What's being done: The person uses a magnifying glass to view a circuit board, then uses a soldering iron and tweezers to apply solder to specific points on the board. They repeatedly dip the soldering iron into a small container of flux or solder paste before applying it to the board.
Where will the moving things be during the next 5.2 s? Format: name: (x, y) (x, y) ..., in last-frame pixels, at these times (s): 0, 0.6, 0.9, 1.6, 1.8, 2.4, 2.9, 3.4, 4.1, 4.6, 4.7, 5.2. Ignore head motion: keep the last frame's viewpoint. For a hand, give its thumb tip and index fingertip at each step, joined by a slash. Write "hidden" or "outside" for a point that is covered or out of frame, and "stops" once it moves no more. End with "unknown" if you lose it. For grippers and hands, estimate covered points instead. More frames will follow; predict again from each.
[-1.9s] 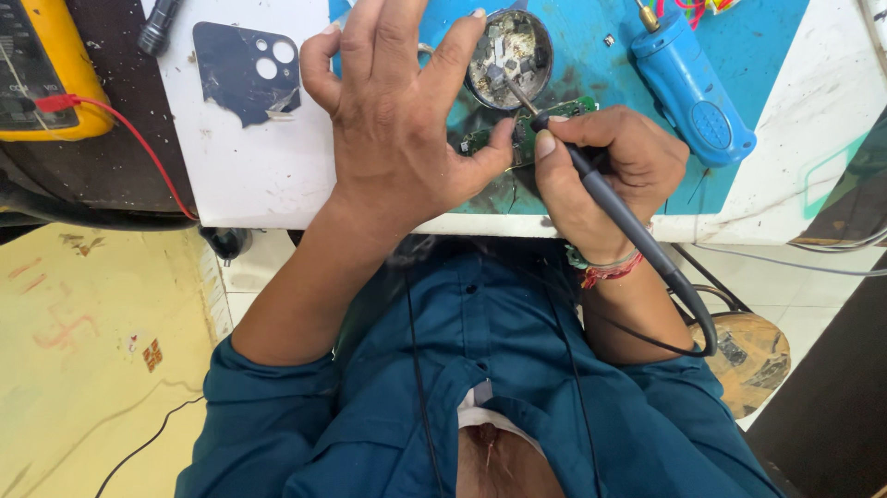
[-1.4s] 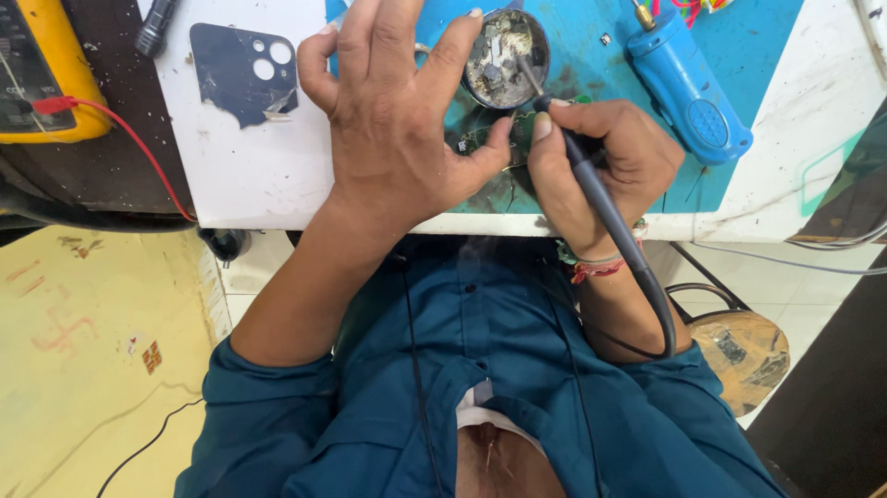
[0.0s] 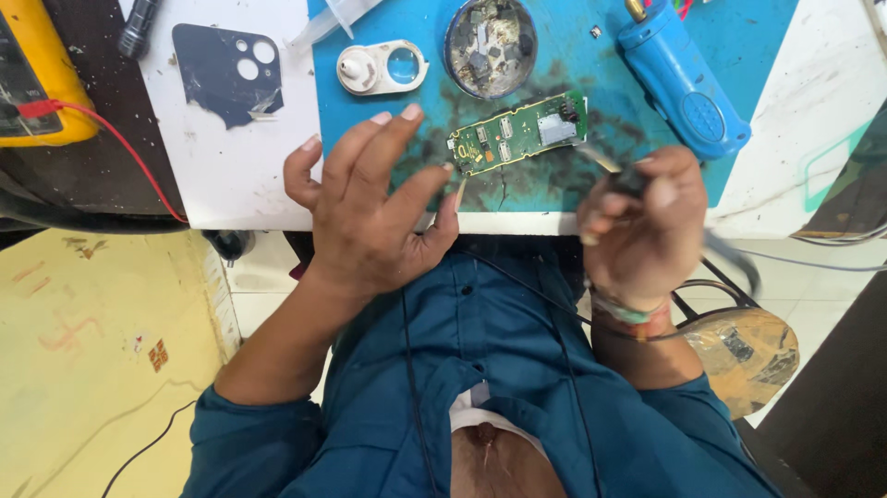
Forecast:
grey-handled soldering iron: (658, 205) (548, 256) stops
left hand: (447, 192)/(439, 172) (433, 189)/(435, 156) stops
right hand: (656, 188)/(641, 175) (493, 212)/(509, 200) (488, 208)/(507, 196) (488, 209)/(502, 194) stops

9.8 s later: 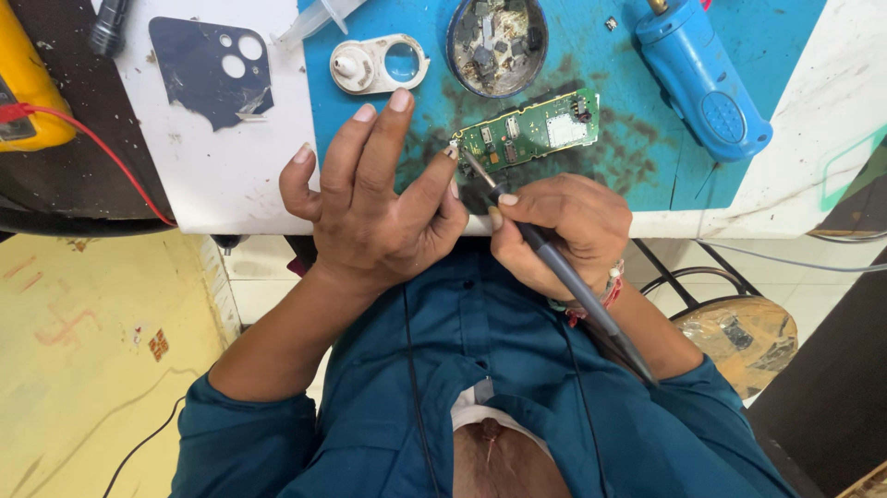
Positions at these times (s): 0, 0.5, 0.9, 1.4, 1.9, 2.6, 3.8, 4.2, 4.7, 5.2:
grey-handled soldering iron: (556, 263) (555, 262) (554, 263) (554, 262) (554, 261) (553, 261) (632, 226) hidden hidden hidden
left hand: (439, 185)/(443, 155) (440, 184)/(443, 155) (440, 183)/(444, 152) (442, 185)/(442, 154) (438, 184)/(443, 152) (439, 183)/(444, 151) (444, 189)/(431, 188) (393, 290)/(376, 276) (286, 388)/(300, 354) (379, 364)/(366, 363)
right hand: (498, 216)/(510, 204) (497, 215)/(509, 203) (496, 217)/(508, 207) (497, 216)/(510, 204) (496, 214)/(509, 202) (496, 212)/(509, 200) (585, 151)/(584, 138) unknown

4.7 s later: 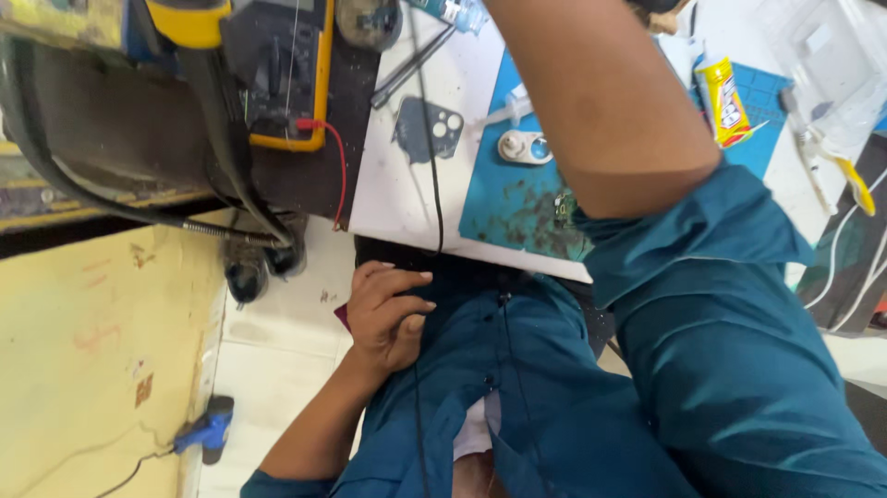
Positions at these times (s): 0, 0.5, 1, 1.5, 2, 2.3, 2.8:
green phone circuit board: (570, 209) (570, 209) (570, 209) (564, 194) (497, 189) (489, 228) (492, 221)
left hand: (428, 315)/(429, 304) (492, 319)/(488, 309) (600, 245)/(600, 210) (629, 231)/(633, 178) (582, 201)/(597, 187) (565, 221)/(575, 228) (534, 198)/(604, 199)

